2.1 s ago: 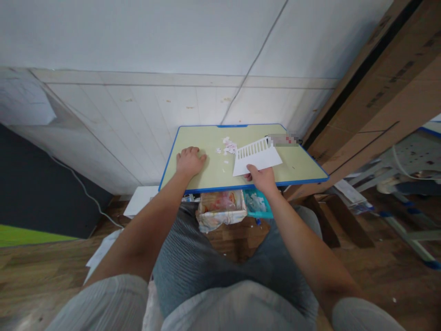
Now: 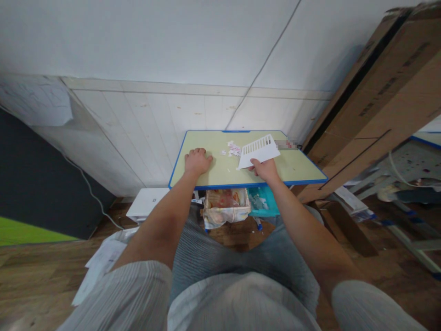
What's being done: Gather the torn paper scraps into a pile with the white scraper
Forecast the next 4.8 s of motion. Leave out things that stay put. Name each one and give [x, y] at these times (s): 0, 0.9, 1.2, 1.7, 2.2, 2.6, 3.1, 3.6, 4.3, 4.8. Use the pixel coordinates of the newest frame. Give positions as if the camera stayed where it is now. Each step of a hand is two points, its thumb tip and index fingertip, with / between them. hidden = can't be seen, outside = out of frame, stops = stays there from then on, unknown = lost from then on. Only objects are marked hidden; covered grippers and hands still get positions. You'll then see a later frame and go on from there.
white slotted plastic scraper: [258, 152] [270, 158] [269, 159] [269, 163] [268, 142] [261, 140] [265, 143] [261, 158] [271, 159] [271, 161]
left hand: [209, 157]/[205, 154] [208, 156]/[204, 153] [208, 157]/[203, 154] [208, 143]/[207, 139] [211, 145]/[211, 143] stops
right hand: [250, 160]/[251, 160] [264, 165]/[267, 166] [262, 167]/[265, 168] [263, 172]/[268, 174] [257, 148]/[260, 155] [250, 147]/[255, 153] [254, 151]/[259, 157] [250, 167]/[256, 179] [262, 165]/[272, 175] [263, 168]/[273, 175]

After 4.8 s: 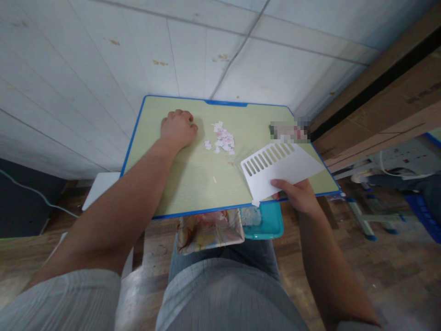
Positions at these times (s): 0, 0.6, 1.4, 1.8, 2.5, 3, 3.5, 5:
white slotted plastic scraper: [279, 169] [286, 155] [282, 171] [288, 159] [225, 128] [243, 115] [257, 128] [253, 171]
left hand: [192, 125]/[191, 121] [193, 126]/[192, 121] [192, 125]/[192, 121] [193, 125]/[193, 120] [171, 118]/[178, 109] [174, 119]/[182, 111] [185, 122]/[190, 115] [191, 115]/[190, 119]
right hand: [267, 180]/[278, 190] [269, 166]/[274, 174] [270, 181]/[279, 192] [270, 167]/[273, 179] [216, 144]/[217, 145] [239, 124]/[240, 127] [241, 142]/[248, 154] [237, 186]/[249, 204]

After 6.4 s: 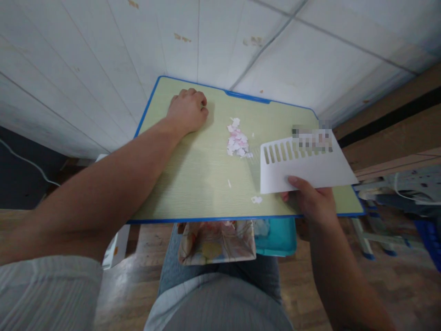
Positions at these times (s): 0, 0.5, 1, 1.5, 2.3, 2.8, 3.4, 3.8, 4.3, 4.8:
white slotted plastic scraper: [305, 165] [296, 166] [292, 169] [292, 172] [279, 129] [276, 136] [281, 135] [285, 135] [281, 135] [282, 139]
right hand: [284, 176]/[289, 192] [279, 182]/[286, 193] [284, 184]/[288, 178] [286, 186]/[290, 182] [253, 145]/[253, 155] [254, 154]/[259, 167] [257, 150]/[259, 163] [261, 148]/[262, 162] [256, 151]/[259, 167] [261, 154]/[263, 164]

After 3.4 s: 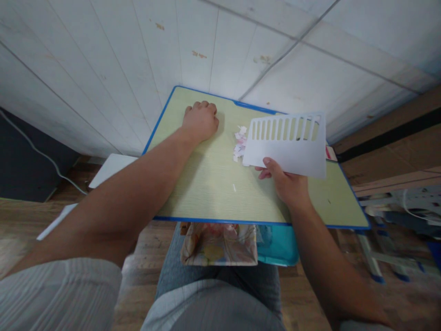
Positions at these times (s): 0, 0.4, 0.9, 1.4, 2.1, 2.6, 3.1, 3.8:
white slotted plastic scraper: [286, 144] [290, 145] [286, 145] [287, 149] [285, 148] [297, 146] [286, 147] [283, 149]
right hand: [263, 157]/[263, 170] [266, 156]/[267, 169] [261, 158]/[263, 174] [266, 162]/[268, 171] [265, 162]/[267, 171] [271, 159]/[271, 167] [265, 161]/[267, 170] [261, 166]/[265, 179]

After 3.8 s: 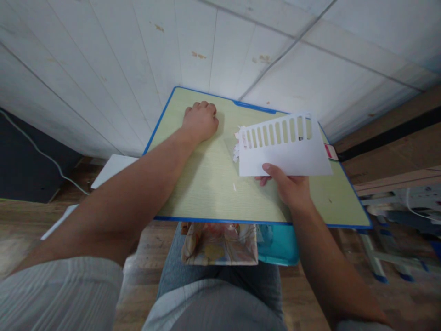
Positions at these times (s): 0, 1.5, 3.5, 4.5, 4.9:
white slotted plastic scraper: [283, 148] [280, 185] [307, 185] [293, 148] [299, 149]
left hand: [213, 117]/[214, 115] [216, 116]/[216, 114] [227, 115]/[218, 112] [214, 117]/[216, 114] [213, 118]/[215, 114]
right hand: [261, 166]/[265, 178] [260, 202]/[265, 209] [291, 195]/[296, 202] [268, 160]/[271, 167] [275, 161]/[277, 165]

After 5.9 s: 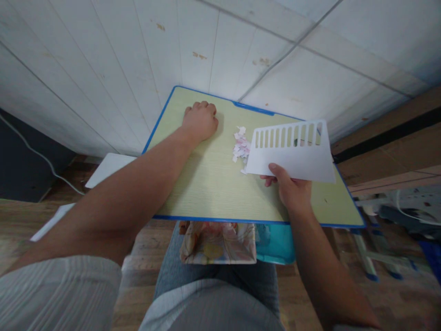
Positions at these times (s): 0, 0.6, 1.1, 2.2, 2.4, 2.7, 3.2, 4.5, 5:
white slotted plastic scraper: [291, 153] [282, 155] [291, 153] [285, 144] [285, 144] [285, 145] [275, 152] [289, 169] [292, 168]
right hand: [268, 164]/[270, 171] [260, 170]/[264, 184] [267, 164]/[268, 172] [262, 157]/[264, 176] [262, 157]/[263, 174] [261, 159]/[263, 177] [256, 163]/[259, 183] [269, 180]/[270, 200] [271, 176]/[270, 194]

